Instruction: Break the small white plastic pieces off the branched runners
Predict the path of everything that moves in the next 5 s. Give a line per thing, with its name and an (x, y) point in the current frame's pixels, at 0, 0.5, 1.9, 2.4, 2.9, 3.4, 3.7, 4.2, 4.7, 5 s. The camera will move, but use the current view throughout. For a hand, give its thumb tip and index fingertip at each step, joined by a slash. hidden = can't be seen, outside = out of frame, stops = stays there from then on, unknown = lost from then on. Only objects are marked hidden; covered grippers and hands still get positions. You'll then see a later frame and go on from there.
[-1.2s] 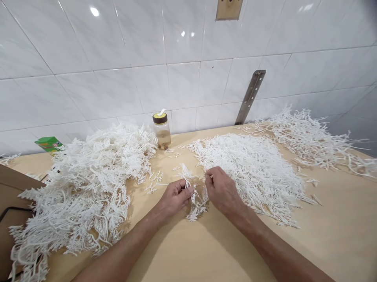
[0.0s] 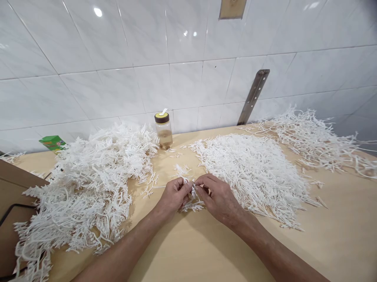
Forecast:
white branched plastic runner: (193, 193) (193, 194) (192, 193) (192, 194) (192, 193) (192, 193) (192, 193) (191, 183) (192, 194) (192, 192)
right hand: (199, 186)/(194, 188) (200, 186)/(196, 189) (198, 186)/(193, 187) (197, 187)/(194, 190) (198, 187)/(195, 190) (197, 189)/(193, 191) (197, 188)/(194, 192) (198, 190)/(198, 196) (222, 171)/(220, 169) (196, 185)/(195, 188)

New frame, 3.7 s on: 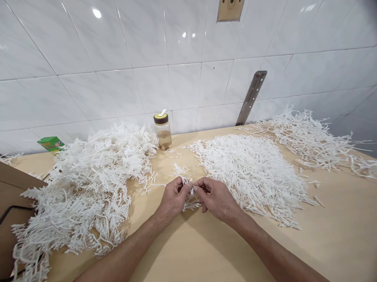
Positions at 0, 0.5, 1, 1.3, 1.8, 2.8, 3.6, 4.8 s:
white branched plastic runner: (191, 193) (190, 183) (191, 195) (191, 193) (190, 192) (188, 188) (189, 187) (191, 190)
left hand: (194, 182)/(188, 190) (193, 187)/(187, 194) (194, 181)/(187, 189) (194, 181)/(186, 188) (195, 182)/(187, 190) (190, 177)/(186, 186) (193, 182)/(187, 190) (195, 184)/(199, 186)
right hand: (196, 188)/(194, 192) (197, 190)/(197, 196) (221, 172)/(219, 169) (196, 185)/(195, 189) (197, 190)/(195, 195) (222, 166)/(225, 165) (199, 187)/(199, 190) (206, 175)/(206, 181)

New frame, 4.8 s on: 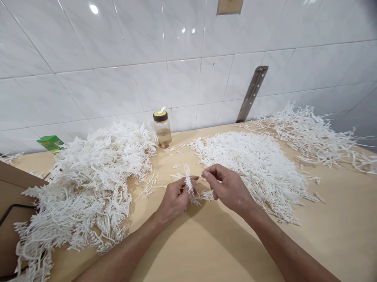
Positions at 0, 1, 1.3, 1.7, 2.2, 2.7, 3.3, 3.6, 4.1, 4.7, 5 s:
white branched plastic runner: (191, 187) (199, 186) (197, 188) (195, 189) (197, 189) (197, 188) (200, 192) (200, 190) (197, 191) stops
left hand: (195, 181)/(199, 183) (203, 194)/(204, 195) (194, 190)/(201, 185) (195, 180)/(191, 185) (195, 181)/(192, 187) (195, 183)/(193, 188) (202, 186)/(194, 194) (198, 184)/(195, 189) (197, 183)/(194, 188) (200, 187)/(191, 197) (199, 185)/(193, 194)
right hand: (206, 172)/(206, 178) (202, 176)/(205, 182) (203, 176)/(205, 182) (200, 180)/(200, 184) (204, 177)/(202, 176) (201, 180)/(199, 184) (220, 168)/(219, 170) (207, 171)/(206, 173) (199, 184)/(198, 187) (204, 183)/(200, 188) (204, 183)/(200, 187)

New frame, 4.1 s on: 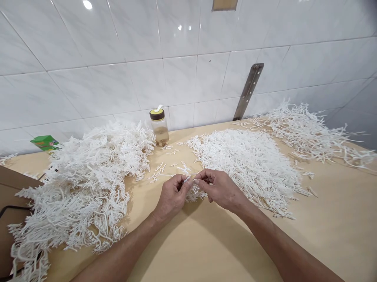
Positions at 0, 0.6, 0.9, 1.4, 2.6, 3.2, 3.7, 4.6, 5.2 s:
left hand: (194, 180)/(191, 186) (196, 184)/(188, 194) (196, 182)/(190, 192) (195, 183)/(191, 191) (199, 185)/(193, 193) (194, 179)/(192, 185) (192, 181)/(190, 187) (192, 184)/(187, 192) (191, 181)/(190, 184)
right hand: (196, 181)/(195, 184) (201, 180)/(197, 186) (201, 181)/(197, 184) (214, 167)/(210, 166) (204, 174)/(201, 178) (197, 179)/(194, 179) (195, 181)/(194, 185) (197, 179)/(197, 185) (193, 180)/(193, 183)

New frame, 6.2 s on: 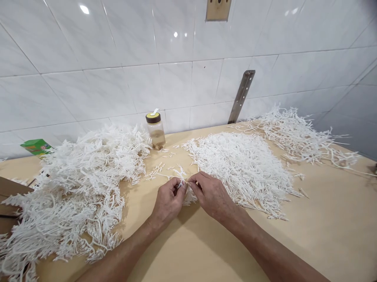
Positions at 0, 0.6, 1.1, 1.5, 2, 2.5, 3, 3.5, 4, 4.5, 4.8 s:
white branched plastic runner: (186, 188) (185, 189) (185, 194) (192, 200) (189, 193) (187, 193) (185, 192) (184, 187) stops
left hand: (187, 184)/(183, 193) (186, 183)/(181, 191) (186, 190)/(184, 196) (188, 194)/(185, 198) (190, 186)/(189, 192) (185, 182)/(184, 187) (183, 181)/(182, 187) (182, 181)/(183, 186) (183, 183)/(186, 182) (182, 184)/(183, 188) (182, 187)/(182, 191)
right hand: (193, 182)/(190, 186) (191, 182)/(189, 186) (192, 185)/(191, 191) (199, 176)/(198, 181) (193, 180)/(193, 182) (190, 183)/(190, 189) (190, 183)/(189, 187) (189, 183)/(187, 185) (188, 183)/(186, 187) (186, 186)/(185, 186) (186, 187)/(185, 187)

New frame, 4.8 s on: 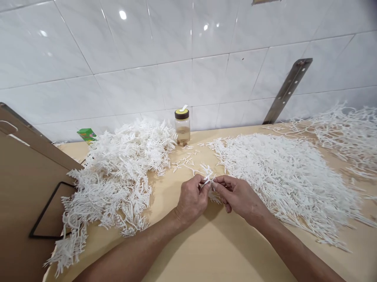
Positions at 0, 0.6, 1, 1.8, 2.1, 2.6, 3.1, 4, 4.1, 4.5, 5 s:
left hand: (209, 184)/(209, 189) (209, 186)/(208, 192) (211, 188)/(206, 195) (214, 177)/(208, 187) (212, 179)/(208, 188) (211, 182)/(210, 190) (213, 182)/(210, 189) (210, 179)/(205, 190) stops
right hand: (213, 185)/(211, 185) (214, 185)/(212, 190) (217, 186)/(216, 191) (223, 178)/(226, 178) (219, 178)/(218, 183) (216, 186)/(214, 190) (218, 189)/(214, 196) (215, 185)/(209, 188) (215, 185)/(209, 189) (216, 189)/(214, 195) (217, 180)/(216, 187)

